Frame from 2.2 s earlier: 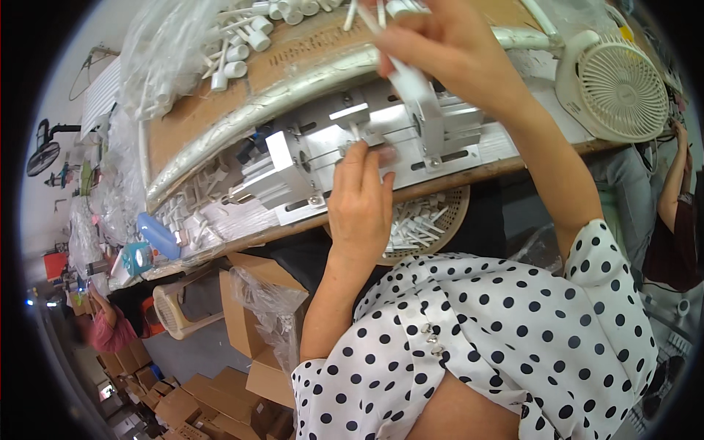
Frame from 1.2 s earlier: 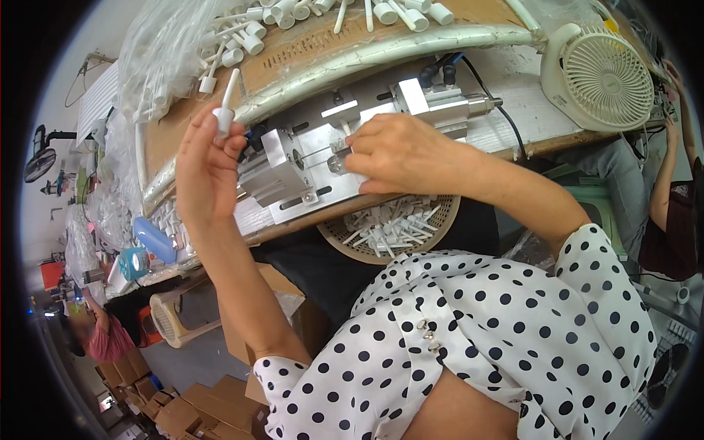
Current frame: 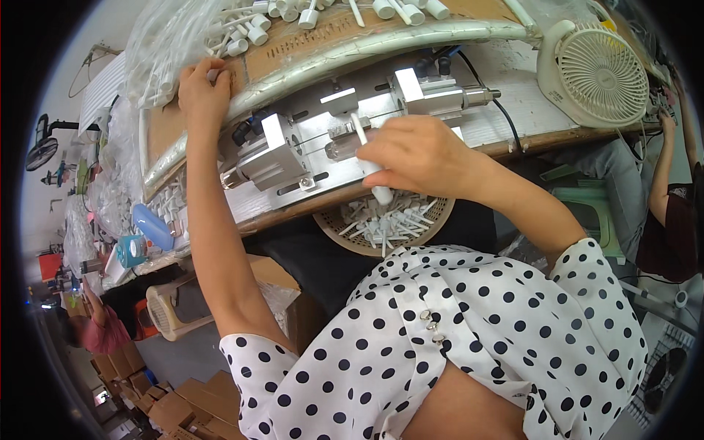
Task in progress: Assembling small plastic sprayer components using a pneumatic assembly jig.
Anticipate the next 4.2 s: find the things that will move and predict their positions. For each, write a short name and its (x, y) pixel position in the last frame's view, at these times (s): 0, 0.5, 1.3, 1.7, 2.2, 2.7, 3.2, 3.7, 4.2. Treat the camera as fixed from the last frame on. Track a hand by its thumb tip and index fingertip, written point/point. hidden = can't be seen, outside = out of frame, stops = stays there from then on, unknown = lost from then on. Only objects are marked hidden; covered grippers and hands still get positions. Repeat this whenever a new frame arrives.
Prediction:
white plastic cap with stem: (364, 148) (353, 123) hidden hidden hidden hidden hidden hidden hidden
white plastic cap with stem: (212, 75) (248, 108) (352, 119) (386, 192) hidden hidden hidden hidden hidden
white plastic cap with stem: hidden hidden outside (363, 142) (350, 119) hidden hidden hidden hidden
white plastic cap with stem: (309, 15) (309, 15) (309, 15) (299, 33) (285, 59) (356, 142) (363, 146) hidden hidden
white plastic cap with stem: hidden hidden hidden hidden hidden (374, 13) (398, 118) (354, 118) (393, 185)
white plastic cap with stem: hidden hidden hidden hidden hidden hidden hidden (253, 32) (348, 134)
left hand: (219, 71)/(217, 64) (255, 123)/(244, 111) (379, 157)/(369, 142) (311, 18)/(308, 8) (298, 75)/(289, 60) (372, 161)/(363, 147) (323, 76)/(309, 65) (262, 40)/(256, 35) (353, 153)/(345, 135)
right hand: (373, 184)/(366, 152) (367, 174)/(366, 151) outside (380, 178)/(359, 154) (368, 163)/(361, 152) (376, 9)/(377, 7) (410, 134)/(396, 108) (368, 160)/(373, 155) outside

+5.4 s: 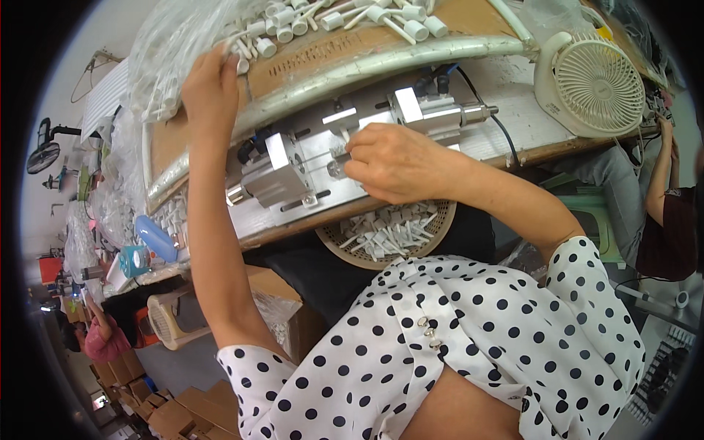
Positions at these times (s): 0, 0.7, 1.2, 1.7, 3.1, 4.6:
white plastic cap with stem: (242, 64) (352, 138) (354, 172) hidden hidden hidden
white plastic cap with stem: hidden hidden (363, 136) (346, 137) hidden hidden
white plastic cap with stem: hidden hidden hidden hidden (247, 43) (383, 222)
left hand: (234, 60)/(228, 56) (370, 177)/(358, 156) (306, 92)/(297, 83) (272, 57)/(259, 55) (252, 53)/(243, 51) (249, 58)/(230, 59)
right hand: (362, 177)/(366, 170) (360, 6)/outside (389, 175)/(372, 159) (362, 182)/(356, 175) (361, 193)/(358, 171) (367, 178)/(366, 171)

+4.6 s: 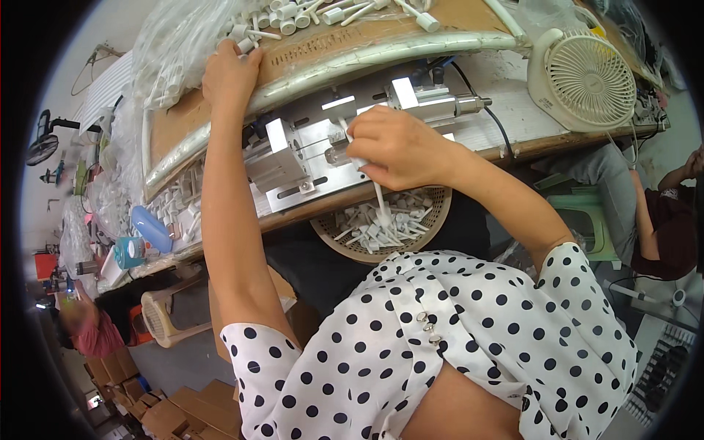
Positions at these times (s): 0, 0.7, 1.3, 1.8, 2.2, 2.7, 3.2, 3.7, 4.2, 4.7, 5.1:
white plastic cap with stem: (352, 148) (360, 168) hidden hidden hidden hidden hidden hidden hidden hidden hidden
white plastic cap with stem: (246, 44) (316, 145) (356, 138) hidden hidden hidden hidden hidden hidden hidden hidden
white plastic cap with stem: (424, 19) (429, 19) (410, 104) (344, 121) (352, 155) hidden hidden hidden hidden hidden hidden
white plastic cap with stem: hidden hidden hidden (246, 41) (241, 57) (350, 147) (349, 134) (389, 230) hidden hidden hidden
white plastic cap with stem: hidden hidden hidden hidden hidden (261, 69) (261, 69) (261, 69) (248, 69) (344, 129) (344, 123)
white plastic cap with stem: hidden hidden hidden hidden hidden hidden (405, 49) (363, 145) hidden hidden hidden
white plastic cap with stem: hidden hidden hidden hidden hidden hidden hidden hidden hidden (328, 14) (370, 38)
left hand: (252, 49)/(233, 49) (321, 159)/(312, 141) (358, 145)/(344, 124) (264, 40)/(239, 52) (250, 55)/(230, 57) (348, 173)/(352, 151) (353, 174)/(357, 151) (295, 115)/(291, 100) (254, 80)/(251, 70) (370, 162)/(359, 150) (369, 157)/(360, 145)
right hand: (366, 165)/(365, 158) (420, 18)/(415, 9) (419, 120)/(408, 98) (362, 162)/(366, 157) (352, 67)/(346, 58) (376, 3)/outside (409, 66)/(395, 44) (373, 172)/(372, 155) (349, 160)/(342, 137) (334, 15)/(343, 10) (376, 46)/(375, 35)

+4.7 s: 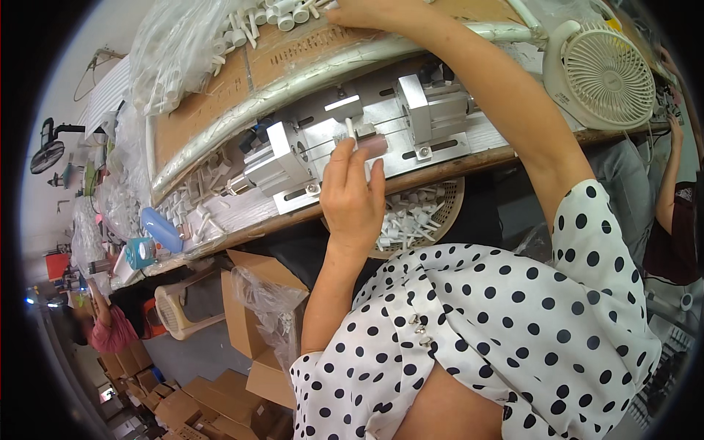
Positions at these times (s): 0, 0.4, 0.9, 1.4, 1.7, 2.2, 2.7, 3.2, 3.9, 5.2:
round beige plastic basket: (407, 213) (407, 213) (407, 213) (381, 226) (386, 220) (394, 214) stops
large clear bag of white parts: (181, 48) (181, 48) (181, 48) (181, 48) (181, 48) (181, 48) (181, 48) (181, 48) outside (231, 7)
white plastic cap with stem: (351, 132) (351, 125) (359, 221) hidden hidden hidden hidden hidden hidden hidden
white plastic cap with stem: (330, 8) (374, 35) (352, 127) (397, 227) hidden hidden hidden hidden hidden hidden
left hand: (379, 164)/(368, 151) (378, 158)/(369, 146) (369, 231)/(365, 226) (353, 254)/(360, 235) (345, 238)/(328, 217) (361, 254)/(331, 239) (371, 272)/(363, 261) (246, 155)/(244, 144) (295, 37)/(275, 26) (254, 32)/(203, 26)
right hand: (336, 8)/(346, 2) (381, 43)/(380, 31) (376, 167)/(377, 159) (413, 238)/(414, 228) (444, 220)/(440, 211) (466, 187)/(463, 174) (456, 181)/(455, 168) (489, 212)/(482, 192) outside outside

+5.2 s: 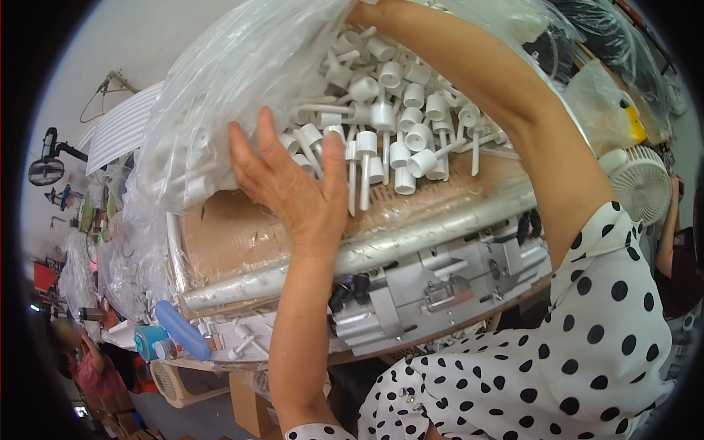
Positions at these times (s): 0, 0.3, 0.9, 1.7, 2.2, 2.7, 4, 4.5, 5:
large clear bag of white parts: (286, 82) (275, 78) (273, 183) stops
white plastic cap with stem: hidden hidden (415, 184) (444, 274) (460, 310) hidden hidden hidden hidden
white plastic cap with stem: hidden hidden hidden hidden (426, 322) (432, 274) hidden hidden hidden
white plastic cap with stem: hidden hidden hidden hidden hidden (486, 196) (452, 327) hidden hidden
white plastic cap with stem: hidden hidden hidden hidden hidden hidden (447, 315) (449, 280) (477, 342)
white plastic cap with stem: hidden hidden hidden hidden hidden hidden (437, 164) (520, 252) (485, 297)
left hand: (333, 140)/(265, 111) (304, 136)/(252, 112) (367, 150)/(354, 125) (384, 151)/(375, 137) (440, 331)/(430, 314) (457, 305)/(449, 293) (436, 313)/(437, 303) (455, 306)/(452, 293) (444, 312)/(440, 304)
right hand: (290, 58)/(291, 55) (288, 78)/(293, 72) (416, 178)/(428, 153) (450, 309)/(452, 303) (454, 182)/(454, 155) (502, 212)/(488, 182) (438, 136)/(436, 116) (505, 245)/(505, 221) (482, 314)/(484, 299)

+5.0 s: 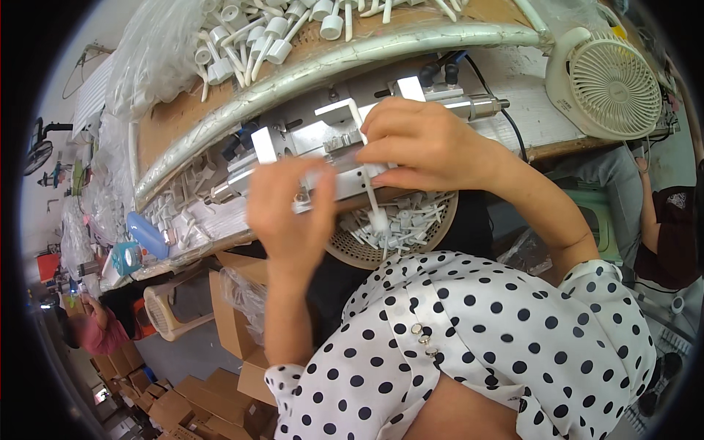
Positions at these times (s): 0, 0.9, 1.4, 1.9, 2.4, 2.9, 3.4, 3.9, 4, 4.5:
white plastic cap with stem: (363, 137) (352, 193) hidden hidden hidden hidden hidden hidden hidden hidden
white plastic cap with stem: hidden (257, 83) (337, 131) (364, 171) hidden hidden hidden hidden hidden hidden
white plastic cap with stem: hidden (291, 48) (331, 47) (375, 144) (336, 128) (357, 176) hidden hidden hidden hidden
white plastic cap with stem: hidden hidden hidden hidden (280, 30) (286, 173) (336, 130) (354, 172) (354, 172) hidden
white plastic cap with stem: hidden hidden hidden hidden hidden hidden hidden (364, 146) (347, 159) hidden
left hand: (332, 167)/(319, 152) (282, 106)/(280, 94) (362, 169)/(353, 151) (339, 145)/(327, 132) (294, 26)/(267, 25) (298, 187)/(284, 166) (362, 175)/(353, 154) (280, 73)/(275, 69) (268, 40)/(259, 33) (223, 82)/(228, 80)
right hand: (380, 172)/(376, 150) (313, 32)/(320, 16) (332, 46)/(329, 35) (383, 164)/(379, 137) (355, 175)/(359, 170) (336, 132)/(335, 108) (314, 20)/(317, 14) (380, 161)/(367, 140) (369, 184)/(358, 171) (356, 170)/(350, 160)

